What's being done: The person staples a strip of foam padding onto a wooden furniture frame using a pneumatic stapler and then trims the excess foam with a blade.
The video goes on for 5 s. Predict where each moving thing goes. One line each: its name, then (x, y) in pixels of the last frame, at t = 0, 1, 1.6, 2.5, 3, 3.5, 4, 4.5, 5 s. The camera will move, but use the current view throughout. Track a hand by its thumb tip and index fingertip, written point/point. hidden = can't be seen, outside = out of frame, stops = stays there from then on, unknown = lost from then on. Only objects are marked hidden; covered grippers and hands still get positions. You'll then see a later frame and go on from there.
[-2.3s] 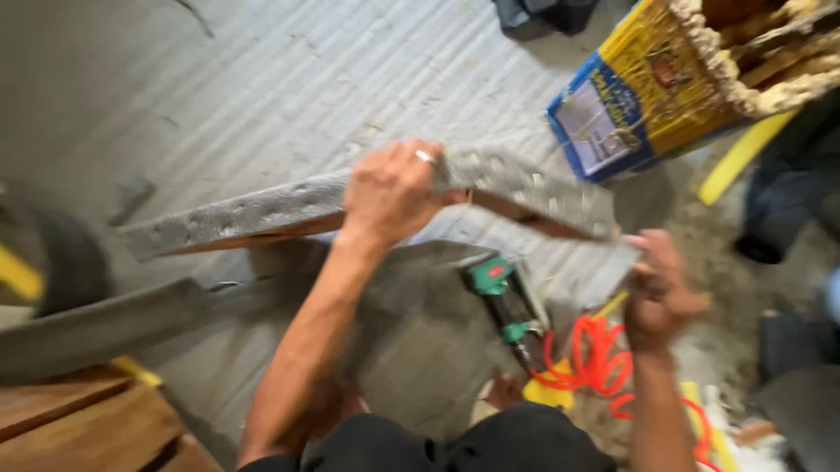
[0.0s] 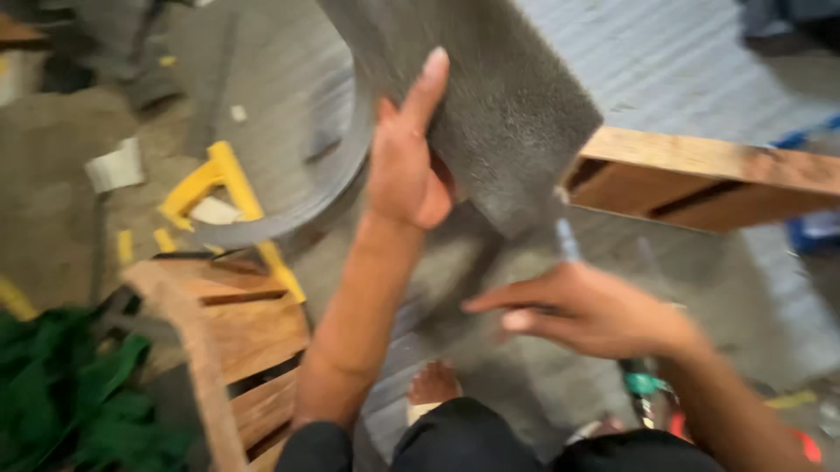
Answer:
long grey foam strip: (486, 105) (499, 133) (580, 158) (587, 138) stops
green pneumatic stapler: (643, 387) (643, 387) (643, 387) (643, 387) (643, 387) (638, 340) outside outside outside
orange coiled air hose: (682, 426) (682, 426) (682, 426) (682, 426) (682, 426) (682, 426) outside outside (824, 401)
long metal blade: hidden (791, 255) (791, 295) (815, 310) outside outside outside hidden hidden
left hand: (433, 81)/(433, 40) (254, 146)/(246, 113) (408, 142)/(399, 131) outside outside outside outside outside/(825, 200) (817, 242)/outside
right hand: (523, 313)/(492, 291) outside outside outside (669, 344)/(705, 318) (611, 369)/(651, 337) outside outside outside

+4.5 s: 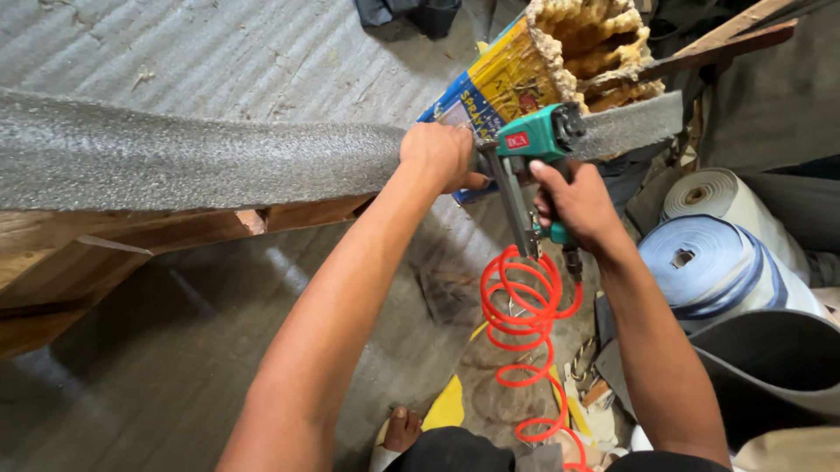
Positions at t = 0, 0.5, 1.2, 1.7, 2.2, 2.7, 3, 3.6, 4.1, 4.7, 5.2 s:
long grey foam strip: (249, 160) (254, 160) (148, 162) (103, 179) (104, 192) outside (40, 173) (55, 202) (54, 214) (12, 221) outside
green pneumatic stapler: (532, 168) (530, 192) (511, 207) (470, 212) (435, 209) (432, 208) (432, 212) (341, 235) (224, 258) (41, 311) outside
orange coiled air hose: (525, 321) (518, 336) (503, 362) (479, 382) (455, 381) (448, 372) (441, 375) (373, 410) (313, 435) outside outside
left hand: (483, 191)/(454, 156) (464, 189)/(459, 136) (310, 208)/(318, 145) (309, 215)/(313, 149) (156, 255)/(115, 168) outside outside (4, 223)/outside (0, 232)/outside outside outside
right hand: (536, 165)/(538, 185) (528, 192)/(528, 210) (505, 187)/(500, 201) (470, 185)/(466, 206) (442, 183)/(447, 203) (440, 185)/(441, 197) (442, 189)/(440, 200) (367, 204)/(378, 218) (264, 217)/(284, 232) (121, 260)/(161, 278) (66, 266)/(129, 285)

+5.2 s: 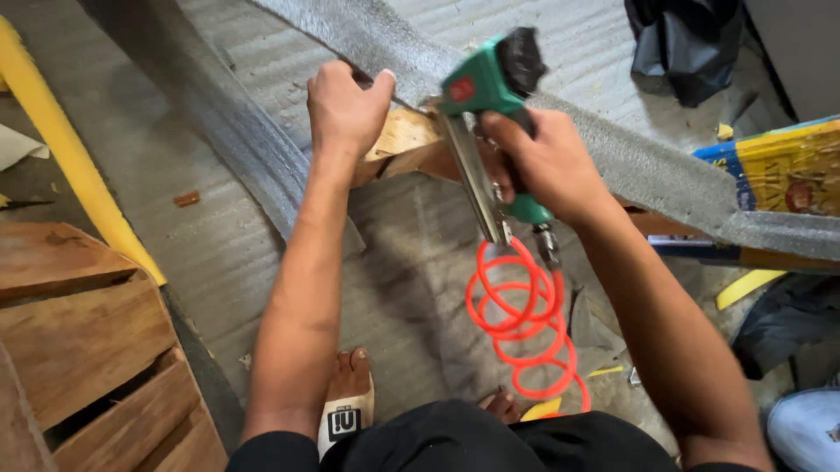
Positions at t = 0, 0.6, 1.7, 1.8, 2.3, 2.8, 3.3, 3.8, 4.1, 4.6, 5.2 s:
long grey foam strip: (413, 63) (367, 65) (466, 84) (474, 82) (469, 82) (466, 90) (487, 77) (443, 54) (405, 45) (377, 34) (362, 32)
green pneumatic stapler: (488, 125) (540, 114) (689, 205) (698, 213) (747, 247) (555, 316) (440, 346) stops
orange coiled air hose: (521, 312) (533, 316) (596, 356) (597, 358) (610, 373) (571, 430) (534, 396) stops
long metal blade: hidden hidden hidden hidden hidden hidden (621, 333) (666, 283) (588, 161) (434, 26) (415, 23)
left hand: (391, 70)/(372, 89) (450, 86)/(459, 74) (449, 92)/(473, 77) (449, 92)/(471, 78) (441, 86)/(465, 80) (429, 90)/(445, 85) (405, 82)/(377, 81) (392, 45)/(388, 57) (379, 54)/(373, 67) (370, 52)/(357, 67) (366, 51)/(342, 74)
right hand: (489, 121)/(495, 158) (549, 104)/(528, 129) (691, 196)/(675, 222) (701, 204)/(686, 228) (753, 240)/(732, 260) (560, 352)/(558, 342) (518, 328)/(522, 335) (662, 295)/(658, 281) (688, 196)/(671, 180) (456, 59)/(450, 55) (410, 42)/(416, 35)

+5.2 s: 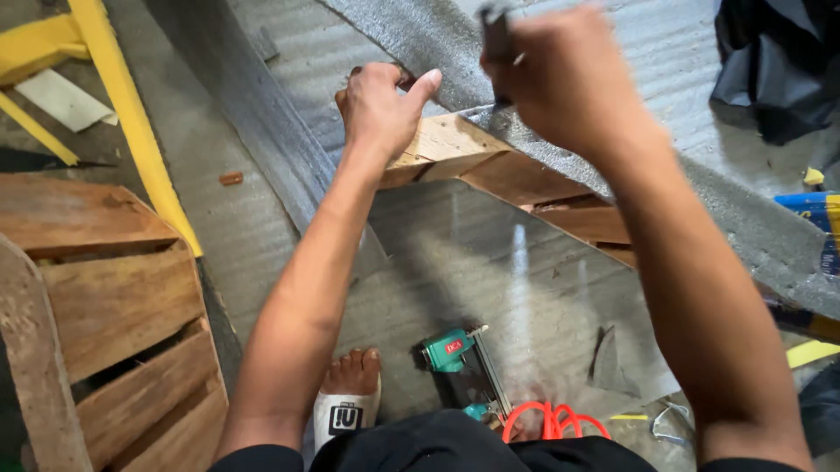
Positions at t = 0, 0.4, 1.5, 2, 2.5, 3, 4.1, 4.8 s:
long grey foam strip: (440, 52) (451, 69) (472, 74) (479, 68) (487, 53) (470, 43) (433, 44) (434, 47)
long metal blade: (499, 59) (539, 77) (673, 151) (799, 193) outside outside outside (755, 375)
left hand: (441, 71)/(413, 89) (442, 79)/(412, 94) (445, 74)/(415, 79) (447, 77)/(415, 73) (439, 70)/(411, 60) (442, 51)/(405, 43) (406, 64)/(382, 69) (399, 61)/(380, 57)
right hand: (487, 70)/(494, 64) (553, 71)/(546, 78) (652, 140)/(667, 148) (766, 198)/(773, 201) outside outside outside (737, 362)/(730, 361)

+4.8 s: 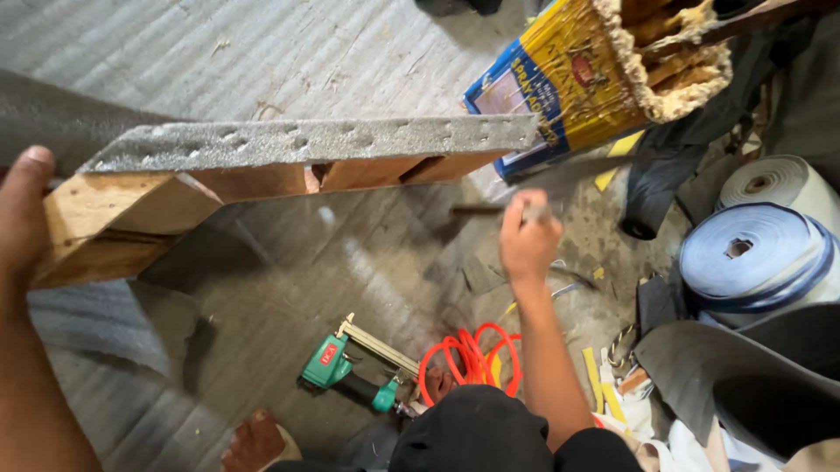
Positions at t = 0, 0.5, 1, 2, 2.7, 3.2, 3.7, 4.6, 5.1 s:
long grey foam strip: (59, 118) outside outside outside outside outside outside outside outside
green pneumatic stapler: (352, 367) (352, 367) (352, 367) (352, 367) (352, 367) (344, 360) (347, 349) (368, 250) (111, 177)
orange coiled air hose: (472, 361) (472, 361) (472, 361) (472, 361) (472, 361) (472, 361) (472, 361) (416, 345) (278, 351)
long metal blade: (505, 210) (461, 249) (421, 285) stops
left hand: (25, 160)/(10, 166) outside outside unknown
right hand: (516, 198)/(514, 199) (486, 269)/(472, 266) (427, 251)/(412, 250) (359, 294)/(346, 279) (362, 296)/(349, 283) (375, 357)/(362, 324) (366, 383)/(350, 327) (411, 252)/(404, 259) (192, 155)/(234, 188)

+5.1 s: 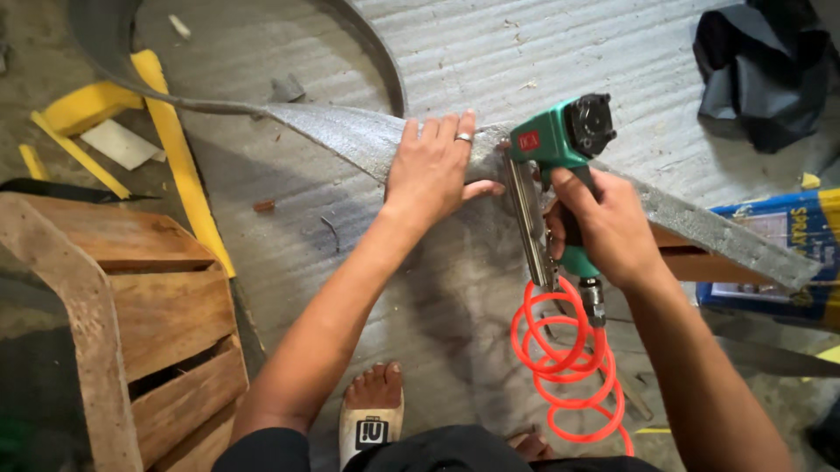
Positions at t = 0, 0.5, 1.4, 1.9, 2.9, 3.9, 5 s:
long grey foam strip: (249, 110) (250, 108) (233, 92) (244, 116) (241, 119) (225, 131) (248, 141)
green pneumatic stapler: (554, 170) (534, 178) (598, 175) (607, 181) (558, 190) (464, 181) (517, 298)
orange coiled air hose: (567, 357) (553, 358) (579, 357) (598, 356) (574, 368) (533, 352) (606, 426)
left hand: (498, 194)/(467, 110) (496, 191)/(468, 116) (453, 150)/(438, 123) (456, 159)/(479, 154) (460, 186)/(434, 123) (439, 199)/(400, 114) (442, 207)/(447, 156)
right hand: (558, 174)/(555, 210) (551, 182)/(549, 211) (588, 172)/(577, 204) (569, 177)/(567, 205) (544, 186)/(542, 218) (468, 180)/(482, 207) (527, 325)/(525, 316)

